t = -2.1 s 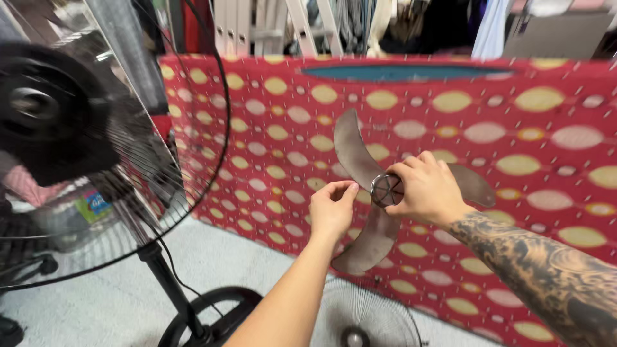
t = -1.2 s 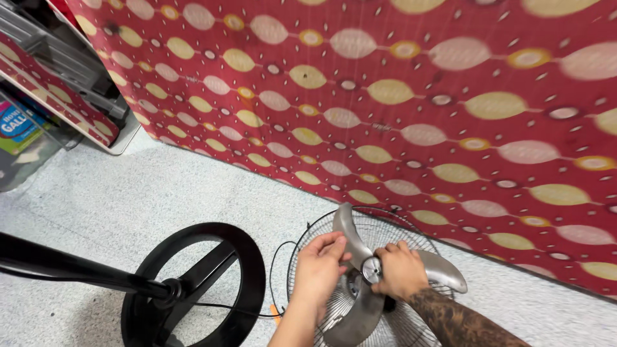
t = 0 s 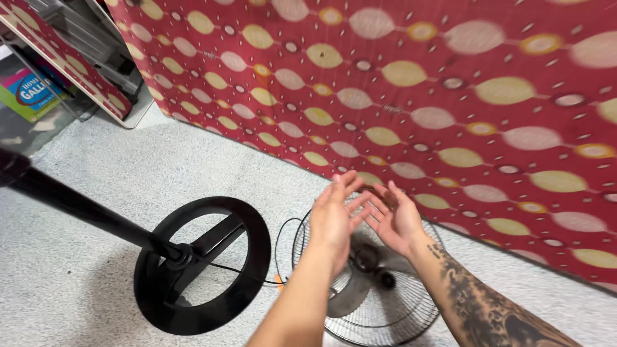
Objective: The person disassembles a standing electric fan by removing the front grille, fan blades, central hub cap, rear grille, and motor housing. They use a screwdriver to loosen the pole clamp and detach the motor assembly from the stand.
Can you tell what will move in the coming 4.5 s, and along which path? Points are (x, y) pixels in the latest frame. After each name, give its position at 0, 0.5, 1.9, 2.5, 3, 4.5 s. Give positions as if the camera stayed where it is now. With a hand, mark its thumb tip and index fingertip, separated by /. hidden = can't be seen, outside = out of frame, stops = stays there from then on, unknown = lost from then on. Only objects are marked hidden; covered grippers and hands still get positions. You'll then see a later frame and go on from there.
left hand: (335, 178)/(353, 174) (278, 197)/(324, 175) unknown
right hand: (393, 184)/(374, 186) (493, 175)/(426, 176) unknown

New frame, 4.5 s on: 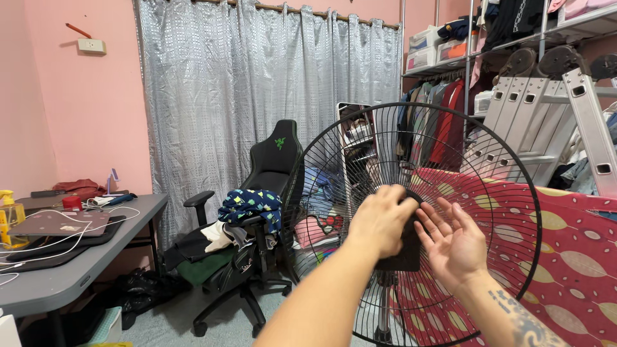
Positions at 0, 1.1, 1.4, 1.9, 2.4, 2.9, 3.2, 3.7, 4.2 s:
left hand: (397, 239)/(409, 210) (397, 227)/(413, 224) (405, 228)/(403, 203) (399, 226)/(404, 203) (386, 226)/(385, 215) (391, 229)/(407, 216) (391, 227)/(407, 216) (388, 224)/(379, 218) (397, 230)/(411, 227)
right hand: (458, 205)/(440, 200) (458, 221)/(432, 217) (458, 223)/(433, 219) (458, 225)/(433, 221) (454, 226)/(431, 223) (456, 227)/(432, 224) (461, 227)/(434, 225) (459, 229)/(432, 225) (462, 235)/(435, 231)

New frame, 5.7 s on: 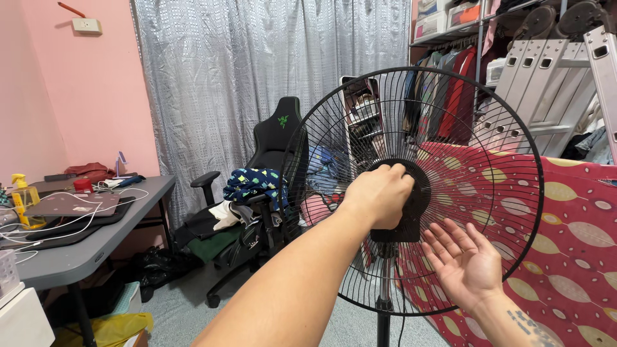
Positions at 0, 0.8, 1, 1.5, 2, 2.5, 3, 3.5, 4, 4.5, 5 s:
left hand: (393, 206)/(401, 190) (387, 218)/(408, 206) (384, 209)/(403, 192) (385, 215)/(371, 201) (395, 215)/(417, 201) (395, 208)/(386, 193) (395, 206)/(408, 189) (394, 210)/(393, 192) (394, 212)/(381, 199) (398, 211)/(411, 202) (400, 216)/(380, 201)
right hand: (471, 224)/(445, 220) (473, 224)/(444, 221) (474, 224)/(445, 221) (477, 224)/(447, 220) (486, 212)/(454, 208) (482, 212)/(450, 209) (482, 211)/(453, 207) (482, 212)/(452, 208) (486, 216)/(452, 210) (502, 218)/(442, 215) (493, 214)/(441, 213)

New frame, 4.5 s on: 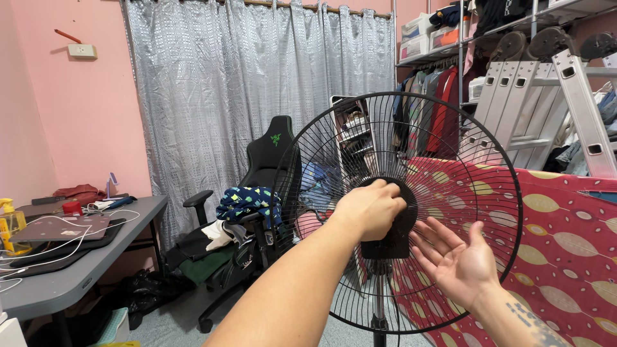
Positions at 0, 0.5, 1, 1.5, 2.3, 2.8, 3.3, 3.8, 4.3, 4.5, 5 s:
black plastic locking ring nut: (385, 213) (385, 214) (385, 214) (385, 213) (391, 217) (407, 216) (538, 213) outside outside outside outside
left hand: (386, 219)/(398, 210) (388, 224)/(368, 210) (391, 221)/(403, 220) (380, 217)/(382, 200) (383, 219)/(376, 209) (393, 216)/(391, 212) (519, 217)/(513, 210) outside outside (605, 333)/(605, 320) outside
right hand: (483, 223)/(428, 222) (475, 219)/(427, 220) (473, 219)/(429, 221) (467, 221)/(425, 223) (414, 225)/(402, 221) (424, 232)/(417, 215) (578, 231)/(557, 211) outside outside outside outside

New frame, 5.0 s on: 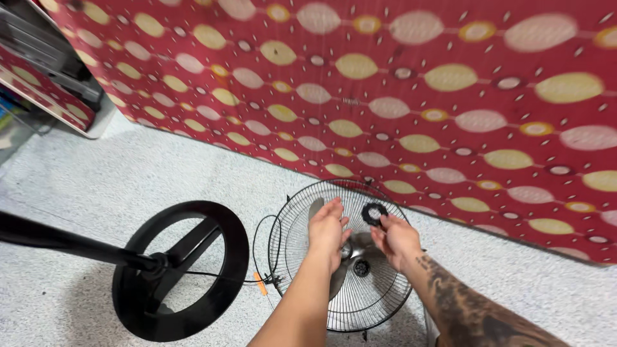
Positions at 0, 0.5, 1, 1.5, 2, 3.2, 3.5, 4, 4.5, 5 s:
black plastic locking ring nut: (374, 214) (379, 257) (371, 246) stops
left hand: (340, 203)/(341, 197) (331, 201)/(335, 194) (329, 194)/(337, 188) (273, 185)/(284, 145) unknown
right hand: (384, 216)/(381, 214) (386, 260)/(385, 257) (376, 238)/(378, 232) (515, 130)/(428, 135) unknown

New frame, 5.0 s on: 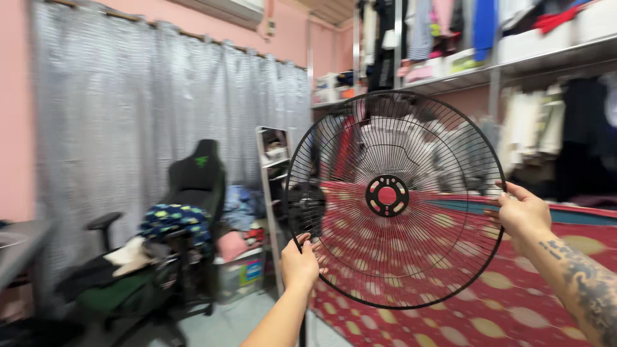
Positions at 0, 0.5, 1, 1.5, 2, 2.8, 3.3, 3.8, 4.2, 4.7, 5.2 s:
black wire rear fan grille: (388, 196) (468, 197) (484, 226) (463, 334) outside outside outside outside outside outside hidden
left hand: (307, 241)/(309, 235) (378, 237)/(379, 231) (399, 248)/(398, 250) (398, 326)/(383, 324) (386, 341)/(375, 337) (412, 328)/(419, 337) (409, 328)/(417, 338) (394, 312)/(402, 320) (378, 303)/(387, 308) (340, 328)/(346, 327) (327, 273)/(323, 268)
right hand: (501, 195)/(498, 184) outside outside/(612, 233) outside outside outside outside outside (449, 321)/(437, 320) (425, 287)/(411, 287) (377, 255)/(363, 256)

